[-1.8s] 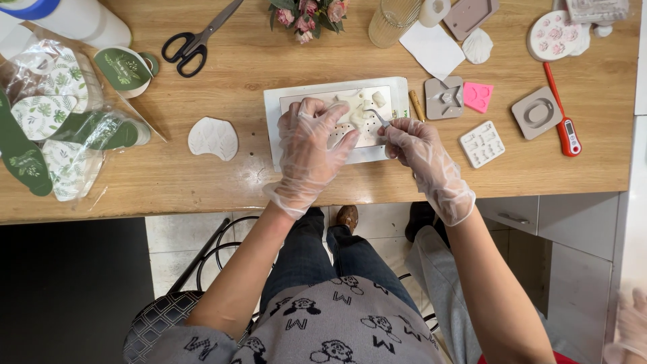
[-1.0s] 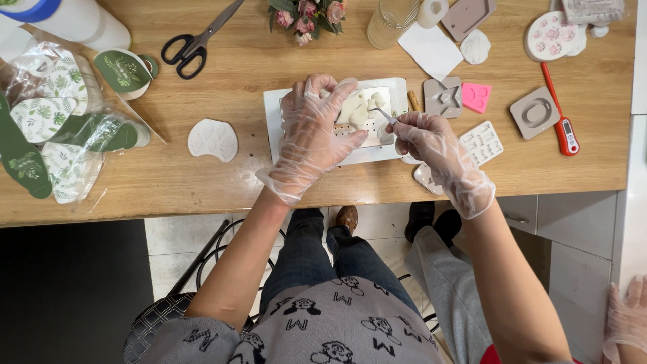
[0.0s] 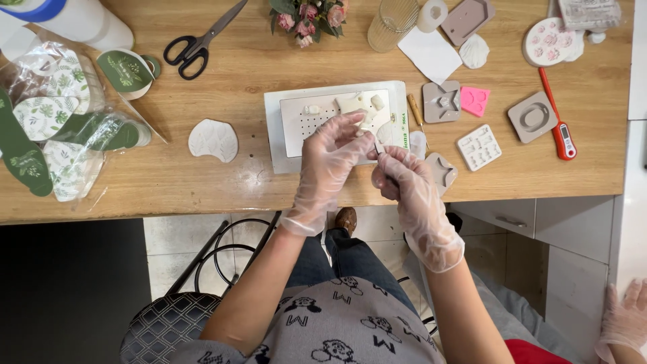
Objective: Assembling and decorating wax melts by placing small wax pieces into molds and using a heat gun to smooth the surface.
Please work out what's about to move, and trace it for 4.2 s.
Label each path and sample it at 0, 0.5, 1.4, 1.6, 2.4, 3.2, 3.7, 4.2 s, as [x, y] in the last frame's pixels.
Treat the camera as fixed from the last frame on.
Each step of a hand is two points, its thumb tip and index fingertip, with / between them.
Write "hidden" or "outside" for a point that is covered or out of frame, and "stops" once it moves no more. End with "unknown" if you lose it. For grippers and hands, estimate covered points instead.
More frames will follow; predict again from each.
curved metal tweezers: [381, 152] [414, 142] [385, 94] [384, 96] [397, 108] [392, 110] [396, 100] [393, 97]
tiny white wax decoration: [362, 133] [364, 144] [376, 113] [375, 113] [368, 110] stops
left hand: [373, 137]/[364, 116] [370, 149]/[366, 123] [345, 143]/[339, 119] [351, 141]/[349, 120] [354, 142]/[354, 125] [355, 142]/[358, 120] [355, 143]/[361, 114] [352, 141]/[357, 114]
right hand: [382, 157]/[371, 153] [393, 156]/[391, 150] [377, 118]/[380, 115] [376, 120]/[377, 117] [391, 135]/[383, 110] [387, 131]/[379, 107] [377, 118]/[379, 99] [375, 111]/[378, 98]

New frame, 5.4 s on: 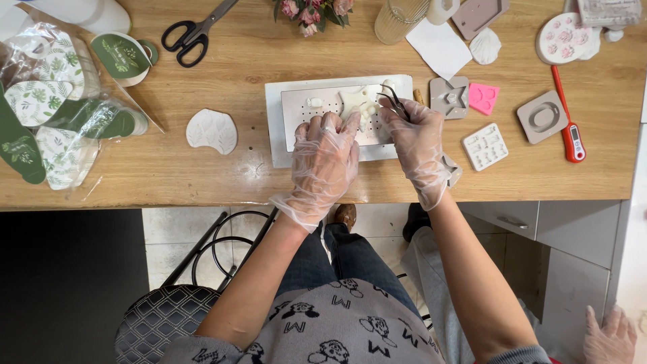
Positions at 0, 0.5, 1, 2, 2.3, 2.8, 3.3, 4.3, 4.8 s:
curved metal tweezers: [397, 104] [394, 100] [398, 105] [450, 103] [449, 139] [439, 138] [442, 157] stops
small cylindrical white wax piece: [388, 85] [388, 85] [388, 85] [388, 85] [388, 85] [388, 85] [388, 85] [399, 84] [408, 90]
left hand: [352, 141]/[361, 113] [351, 143]/[360, 114] [350, 143]/[360, 115] [350, 143]/[354, 117] [357, 140]/[356, 119] [334, 148]/[331, 125] [344, 129]/[345, 79] [348, 124]/[348, 81] [356, 112]/[339, 66]
right hand: [380, 111]/[384, 100] [379, 111]/[379, 100] [388, 115]/[381, 108] [426, 111]/[431, 94] [446, 149]/[444, 143] [441, 142]/[446, 135] [373, 117]/[374, 101] [384, 101]/[392, 81] [397, 112]/[404, 88]

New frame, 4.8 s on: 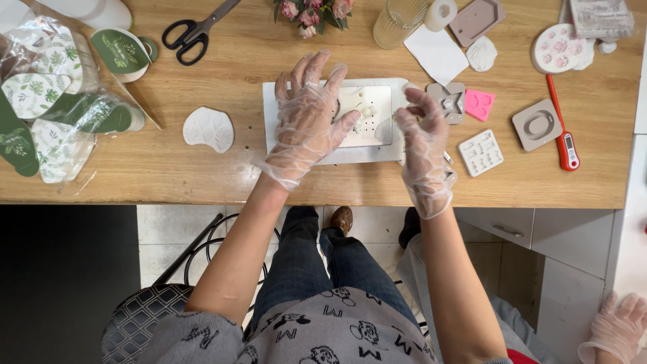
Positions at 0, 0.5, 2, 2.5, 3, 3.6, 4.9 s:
black heat gun with red nozzle: hidden hidden outside outside outside [518, 259] [430, 94]
left hand: [357, 114]/[341, 69] [300, 131]/[290, 109] unknown
right hand: [398, 114]/[405, 91] [405, 117]/[390, 98] outside outside outside [471, 306]/[476, 253] [350, 120]/[370, 90]

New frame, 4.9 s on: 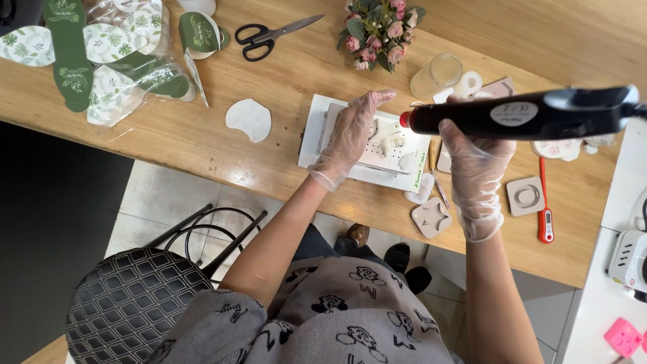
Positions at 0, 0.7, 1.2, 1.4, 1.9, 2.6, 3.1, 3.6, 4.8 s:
black heat gun with red nozzle: [521, 114] [473, 97] [514, 100] [540, 110] [518, 105] [525, 114] [627, 186] [594, 207] [586, 189]
left hand: [371, 96]/[398, 94] [369, 99]/[396, 98] [366, 94]/[394, 95] [362, 94]/[391, 95] [353, 101]/[377, 99] [361, 115]/[379, 106] [564, 234]/[575, 190] [568, 246]/[556, 217] [346, 226]/[342, 208]
right hand: [435, 123]/[466, 99] [402, 125]/[422, 99] [431, 119]/[458, 91] [459, 120]/[492, 98] [464, 118]/[478, 107] [508, 115]/[500, 111] [575, 192]/[589, 182] [624, 199]/[615, 189] [601, 171]/[609, 186]

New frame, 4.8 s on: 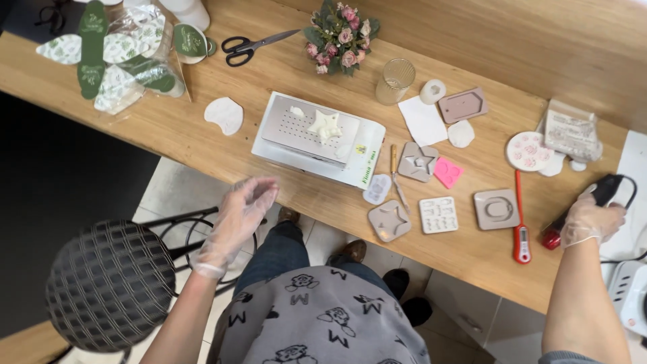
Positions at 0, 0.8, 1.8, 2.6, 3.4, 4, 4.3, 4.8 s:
black heat gun with red nozzle: [584, 207] [543, 215] stops
small oblong white wax piece: [296, 111] [296, 111] [327, 77] [316, 69] [342, 91] [339, 90] [344, 97] [349, 111]
left hand: [275, 195]/[279, 182] [309, 114]/[318, 90] [322, 85]/[333, 75] [316, 83]/[320, 72] [337, 91]/[341, 83] [337, 93]/[343, 72] [341, 107]/[351, 68] [315, 81]/[320, 56]
right hand: [594, 187]/[607, 204] [384, 163]/[398, 152] [366, 113]/[370, 105] [372, 97]/[375, 95] [355, 97]/[360, 95] [346, 104]/[350, 107] [355, 104]/[356, 100] [357, 112]/[358, 109]

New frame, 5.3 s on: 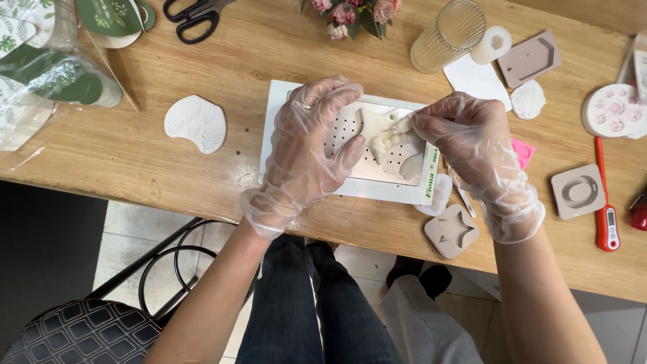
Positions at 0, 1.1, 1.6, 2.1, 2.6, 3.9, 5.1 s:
left hand: [363, 140]/[360, 90] [358, 136]/[355, 90] [358, 136]/[355, 92] [357, 135]/[356, 92] [360, 135]/[362, 101] [369, 135]/[383, 113] [334, 289]/[339, 273]
right hand: [418, 121]/[420, 125] [428, 126]/[412, 123] [427, 129]/[408, 117] [427, 134]/[408, 120] [426, 134]/[408, 118] [418, 134]/[401, 121] outside/[600, 311]

